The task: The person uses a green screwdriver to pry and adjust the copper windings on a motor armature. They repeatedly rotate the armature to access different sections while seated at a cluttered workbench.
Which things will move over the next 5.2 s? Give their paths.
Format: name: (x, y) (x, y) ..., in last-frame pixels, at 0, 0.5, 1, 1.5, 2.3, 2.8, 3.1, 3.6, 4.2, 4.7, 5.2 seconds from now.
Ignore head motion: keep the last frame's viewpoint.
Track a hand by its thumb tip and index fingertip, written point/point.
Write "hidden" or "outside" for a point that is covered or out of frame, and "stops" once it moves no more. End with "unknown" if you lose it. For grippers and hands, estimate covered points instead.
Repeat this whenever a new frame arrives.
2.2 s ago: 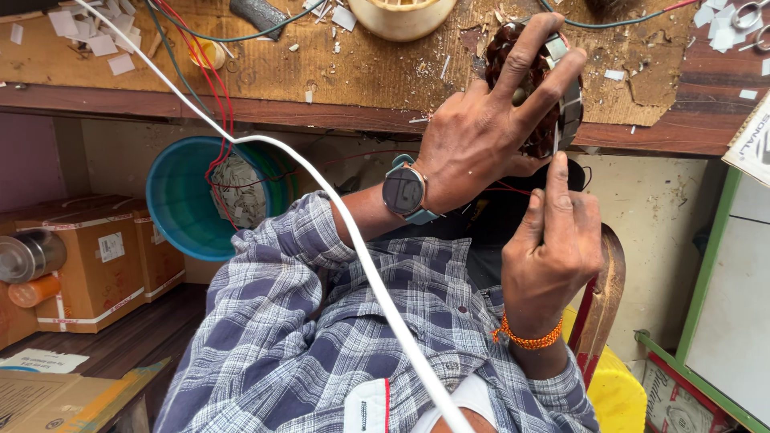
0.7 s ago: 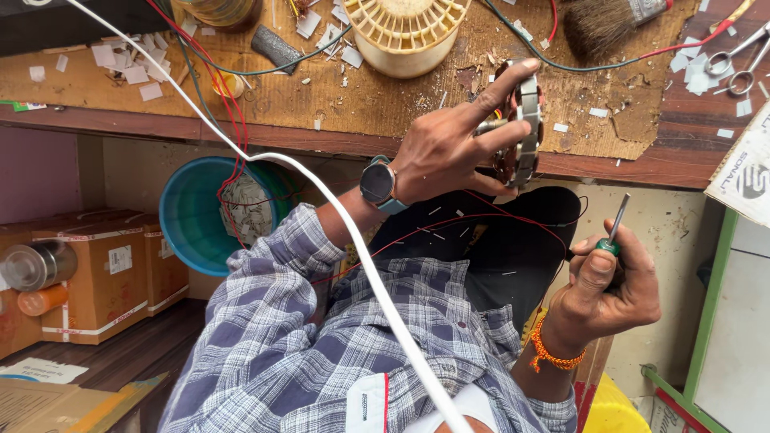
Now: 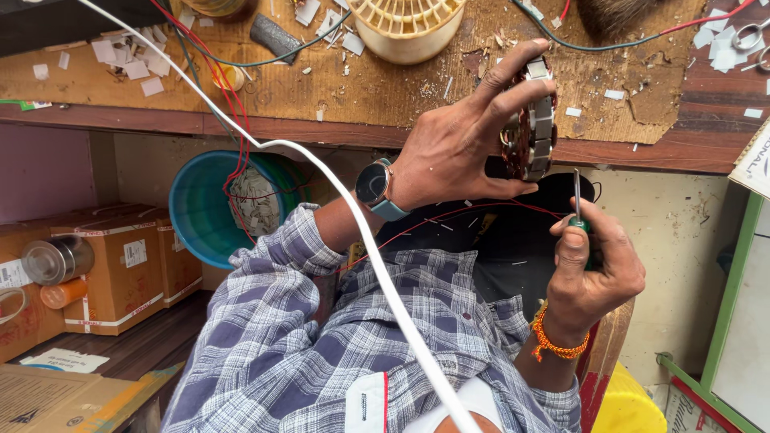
green-handled screwdriver: (577, 221) (571, 220) (569, 219) (571, 220) (579, 225) (583, 230) (581, 233) (580, 239) (597, 224) (657, 67) (615, 58)
left hand: (527, 190)/(539, 86) (529, 189)/(523, 65) (521, 190)/(525, 72) (518, 197)/(528, 76) (521, 200)/(529, 75) (521, 200)/(529, 71) (523, 197)/(529, 69) (525, 193)/(527, 64) (523, 176)/(531, 44) (510, 191)/(553, 59) (521, 188)/(557, 37)
right hand: (568, 221)/(576, 203) (560, 219)/(570, 203) (559, 221)/(569, 204) (565, 222)/(573, 202) (572, 225)/(583, 207) (578, 233)/(585, 213) (578, 236)/(585, 216) (574, 239)/(582, 220) (605, 220)/(599, 203) (649, 61)/(654, 45) (664, 66)/(659, 53)

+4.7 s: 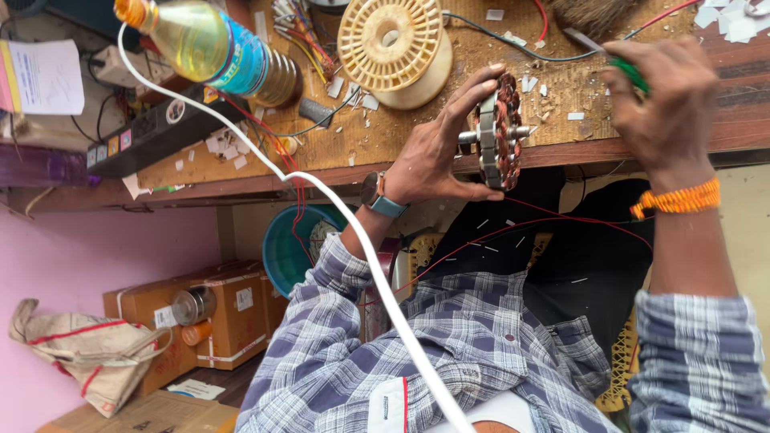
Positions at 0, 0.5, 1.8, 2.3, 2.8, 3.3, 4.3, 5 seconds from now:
copper-wound motor armature: (498, 132) (499, 127) (497, 108) (498, 125) (502, 119) (474, 91) (516, 153) (480, 117)
left hand: (502, 199)/(489, 85) (509, 194)/(489, 68) (479, 138)/(454, 114) (478, 151)/(452, 117) (481, 143)/(449, 109) (456, 143)/(434, 99) (444, 207)/(430, 174) (436, 177)/(428, 156)
right hand: (608, 61)/(611, 47) (630, 62)/(621, 52) (535, 108)/(560, 62) (540, 141)/(563, 133) (502, 158)/(497, 148) (493, 125)/(507, 100) (544, 148)/(557, 132) (476, 119)/(479, 92)

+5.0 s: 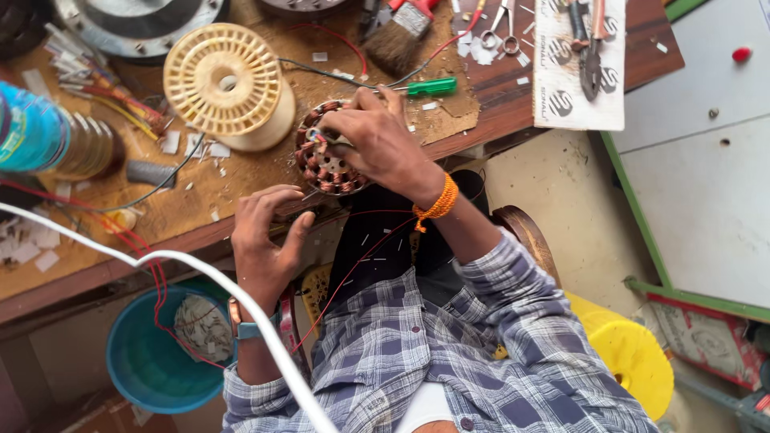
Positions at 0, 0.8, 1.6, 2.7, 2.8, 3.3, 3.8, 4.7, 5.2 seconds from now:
copper-wound motor armature: (332, 149) (333, 163) (305, 162) (346, 140) (319, 134) (274, 191) (258, 183) (271, 206) (309, 207)
black metal pipe stand: hidden hidden hidden hidden hidden (507, 118) (494, 85) outside (394, 51)
left hand: (310, 213)/(296, 195) (325, 198)/(300, 167) (318, 169)/(299, 126) (317, 155)/(304, 155) (287, 168)/(273, 167) (270, 214)/(275, 198) (264, 206)/(251, 191) (272, 221)/(258, 207) (302, 229)/(289, 209)
right hand: (329, 152)/(325, 128) (529, 220)/(527, 222) (489, 235)/(490, 232) (456, 112)/(460, 102) (461, 115)/(465, 106) (487, 122)/(492, 115) (506, 95)/(513, 89) (436, 2)/outside (418, 94)/(400, 73)

